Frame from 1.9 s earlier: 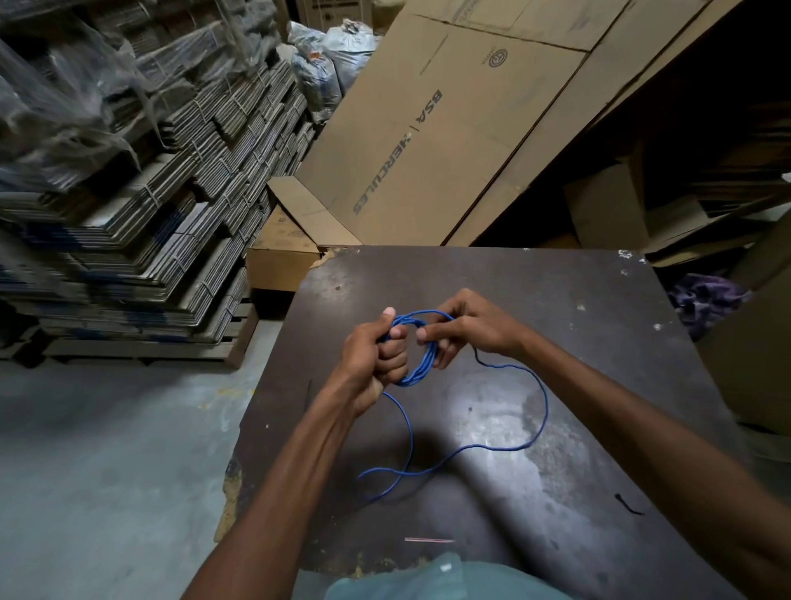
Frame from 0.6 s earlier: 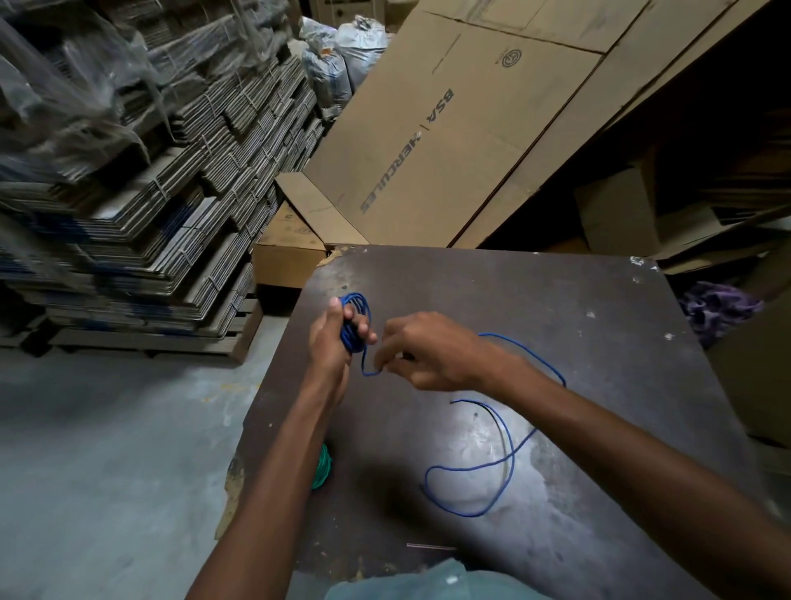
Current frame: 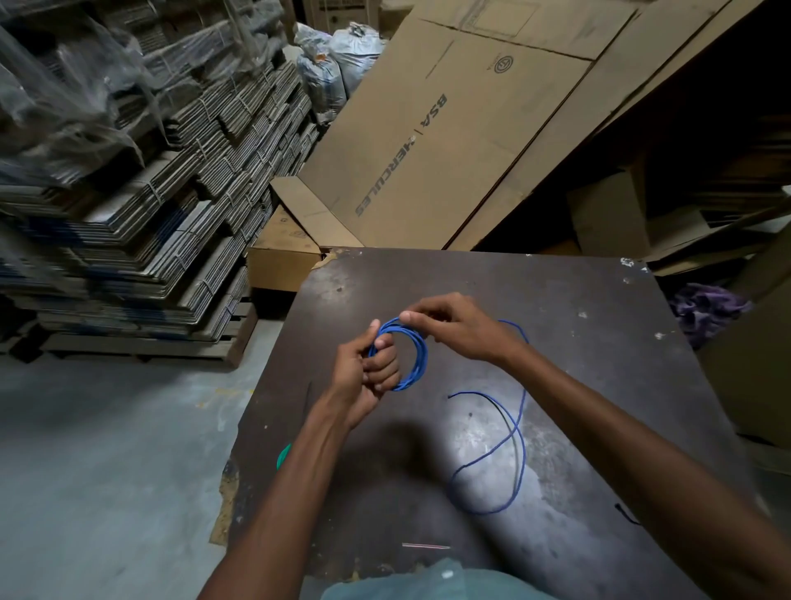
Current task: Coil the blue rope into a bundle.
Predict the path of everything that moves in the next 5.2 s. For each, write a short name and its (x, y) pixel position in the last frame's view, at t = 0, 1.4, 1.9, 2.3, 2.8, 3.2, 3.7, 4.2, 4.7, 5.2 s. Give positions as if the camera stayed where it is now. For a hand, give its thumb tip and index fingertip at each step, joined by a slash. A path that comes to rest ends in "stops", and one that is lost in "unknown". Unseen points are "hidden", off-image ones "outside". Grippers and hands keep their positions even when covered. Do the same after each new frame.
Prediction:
blue rope: (402, 354) (330, 317) (322, 306) (354, 323) (371, 325) (382, 331) (389, 333) (386, 337) (321, 308) (329, 310)
left hand: (379, 322)/(381, 347) (299, 294)/(303, 312) (293, 282)/(312, 299) (333, 292)/(350, 318) (343, 293)/(354, 318) (352, 302)/(362, 326) (361, 299)/(365, 329) (361, 318)/(366, 332) (295, 299)/(292, 302) (309, 289)/(323, 297)
right hand: (400, 315)/(405, 327) (481, 302)/(471, 292) (397, 360)/(382, 363) (362, 311)/(357, 314) (381, 284)/(380, 307) (397, 339)/(390, 318) (404, 337)/(390, 307) (413, 337)/(409, 326) (478, 255)/(466, 249) (410, 337)/(405, 341)

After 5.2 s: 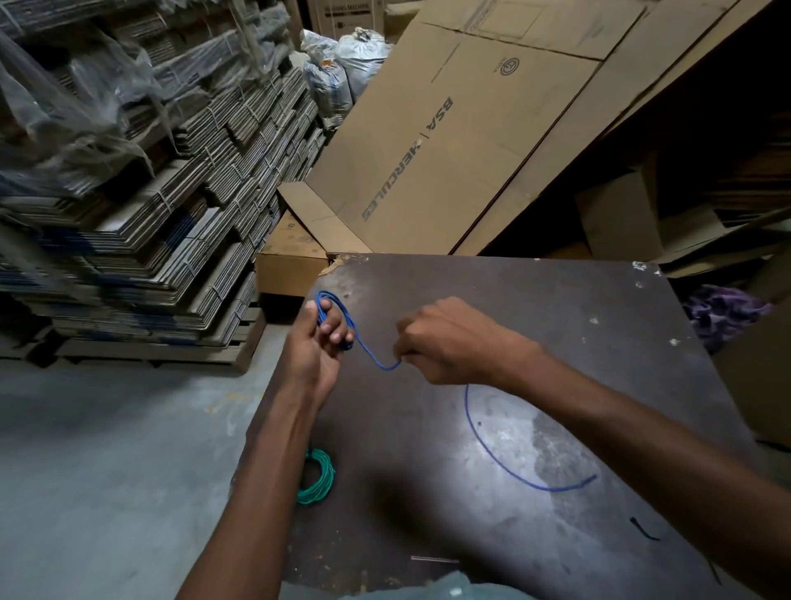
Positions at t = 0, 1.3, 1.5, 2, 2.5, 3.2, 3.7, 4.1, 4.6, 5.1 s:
blue rope: (335, 322) (400, 349) (403, 348) (375, 344) (361, 329) (403, 369) (426, 372) (423, 369) (392, 352) (380, 352)
left hand: (315, 301)/(329, 308) (372, 322)/(374, 344) (379, 321)/(382, 343) (348, 314)/(347, 338) (333, 304)/(347, 315) (400, 338)/(428, 351) (400, 346)/(410, 374) (393, 343)/(402, 367) (361, 328)/(369, 348) (355, 330)/(354, 344)
right hand: (417, 349)/(412, 353) (408, 335)/(396, 335) (415, 337)/(404, 332) (477, 298)/(465, 300) (461, 369)/(437, 359) (395, 350)/(394, 345) (425, 336)/(419, 329) (421, 338)/(440, 362) (466, 377)/(446, 341) (501, 356)/(478, 314)

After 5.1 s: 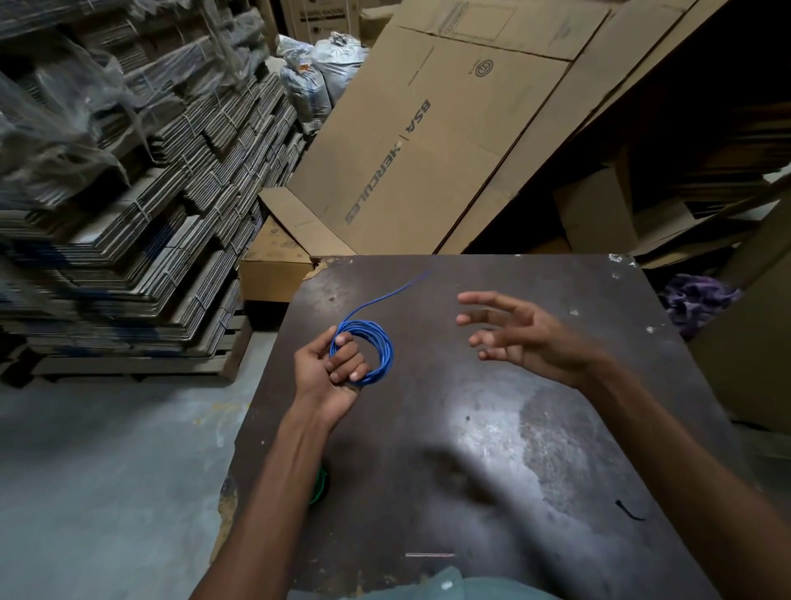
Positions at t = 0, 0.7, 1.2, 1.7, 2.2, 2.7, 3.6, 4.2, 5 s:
blue rope: (366, 351) (377, 370) (362, 354) (391, 365) (414, 388) (416, 396) (483, 429) (508, 444) (542, 459)
left hand: (340, 331)/(339, 344) (356, 346)/(353, 359) (338, 338)/(344, 342) (381, 351)/(397, 358) (392, 359)/(403, 381) (394, 366)/(393, 386) (476, 384)/(474, 418) (502, 404)/(508, 438) (530, 417)/(538, 447)
right hand: (483, 348)/(460, 309) (464, 291)/(460, 286) (460, 341)/(451, 337) (385, 401)/(376, 388) (399, 346)/(401, 341) (422, 369)/(409, 346) (506, 382)/(498, 427) (535, 396)/(531, 443) (557, 412)/(561, 454)

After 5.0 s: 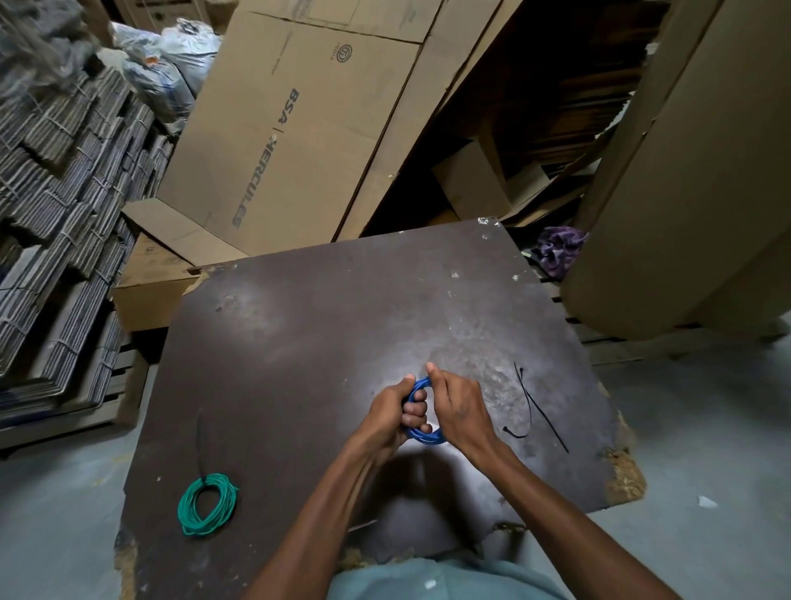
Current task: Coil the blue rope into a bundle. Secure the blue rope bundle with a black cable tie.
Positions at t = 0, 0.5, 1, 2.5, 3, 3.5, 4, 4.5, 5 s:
blue rope: (425, 411) (441, 418) (445, 422) (347, 410) (339, 405) (333, 396) stops
black cable tie: (540, 409) (540, 409) (533, 397) (404, 403) (382, 407) (367, 409) (370, 427) (363, 421) (359, 417)
left hand: (412, 377)/(419, 401) (420, 390)/(426, 410) (423, 396)/(432, 416) (320, 388)/(333, 409) (313, 382)/(324, 403) (310, 371)/(323, 394) (297, 371)/(317, 394) (304, 371)/(324, 401) (308, 376)/(322, 405)
right hand: (432, 365)/(439, 402) (475, 382)/(460, 405) (546, 413)/(539, 405) (393, 382)/(387, 397) (378, 385)/(353, 393) (361, 388)/(350, 377) (349, 406)/(348, 407) (338, 396)/(350, 390) (340, 398)/(367, 385)

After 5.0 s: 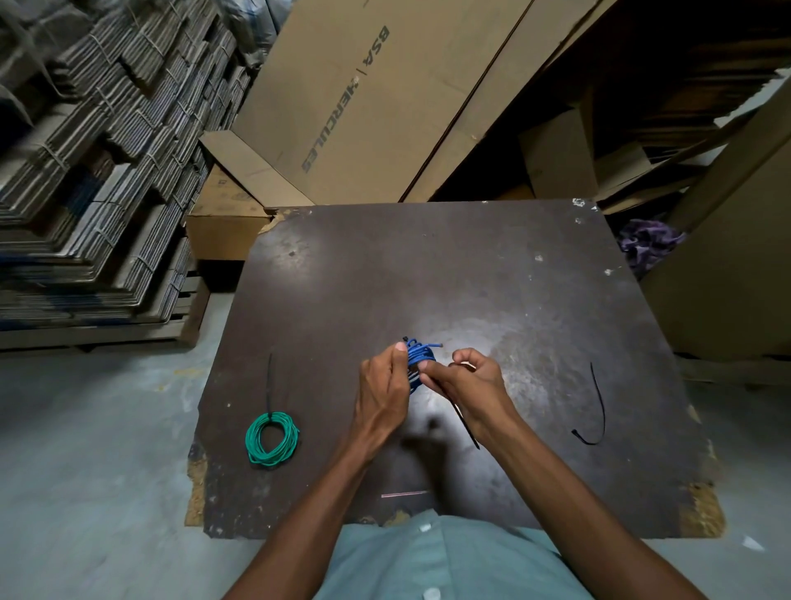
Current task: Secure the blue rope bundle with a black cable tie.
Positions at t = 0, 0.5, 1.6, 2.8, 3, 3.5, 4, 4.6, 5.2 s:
black cable tie: (445, 393) (415, 368) (422, 344) (430, 330) (430, 331) (434, 333) (429, 332) (433, 347) (434, 352)
left hand: (398, 342)/(404, 372) (396, 344)/(397, 372) (405, 343)/(408, 365) (413, 331)/(410, 361) (413, 331)/(410, 358) (415, 334)/(413, 364) (416, 334)/(410, 363) (408, 333)/(407, 353) (413, 343)/(411, 358)
right hand: (422, 369)/(452, 362) (421, 369)/(431, 367) (423, 320)/(434, 282) (434, 330)/(429, 295) (434, 330)/(429, 301) (437, 332)/(432, 303) (435, 331)/(430, 306) (432, 337)/(429, 304) (432, 333)/(431, 313)

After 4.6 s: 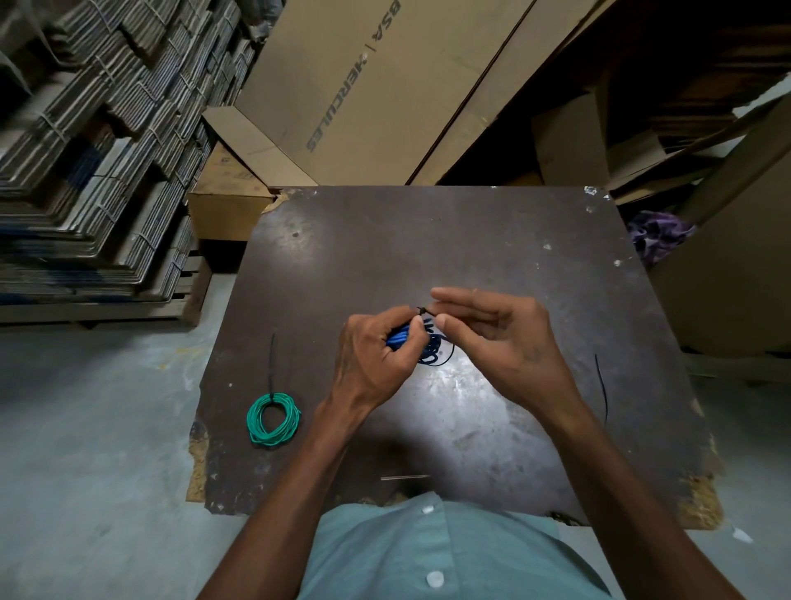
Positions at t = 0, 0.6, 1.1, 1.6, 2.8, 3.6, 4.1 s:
blue rope: (420, 341) (415, 348) (418, 356) (426, 365) (410, 369) (423, 380) (416, 394)
black cable tie: (441, 332) (441, 337) (439, 342) (440, 319) (420, 334) (434, 312) (434, 332)
left hand: (415, 316)/(414, 337) (420, 327)/(417, 342) (421, 335)/(422, 346) (424, 334)/(414, 363) (400, 319)/(400, 356) (416, 336)/(417, 364) (406, 346)/(402, 381)
right hand: (441, 322)/(438, 288) (440, 317)/(440, 297) (428, 319)/(422, 326) (455, 283)/(447, 289) (418, 342)/(409, 339) (426, 331)/(429, 326) (421, 360)/(424, 357)

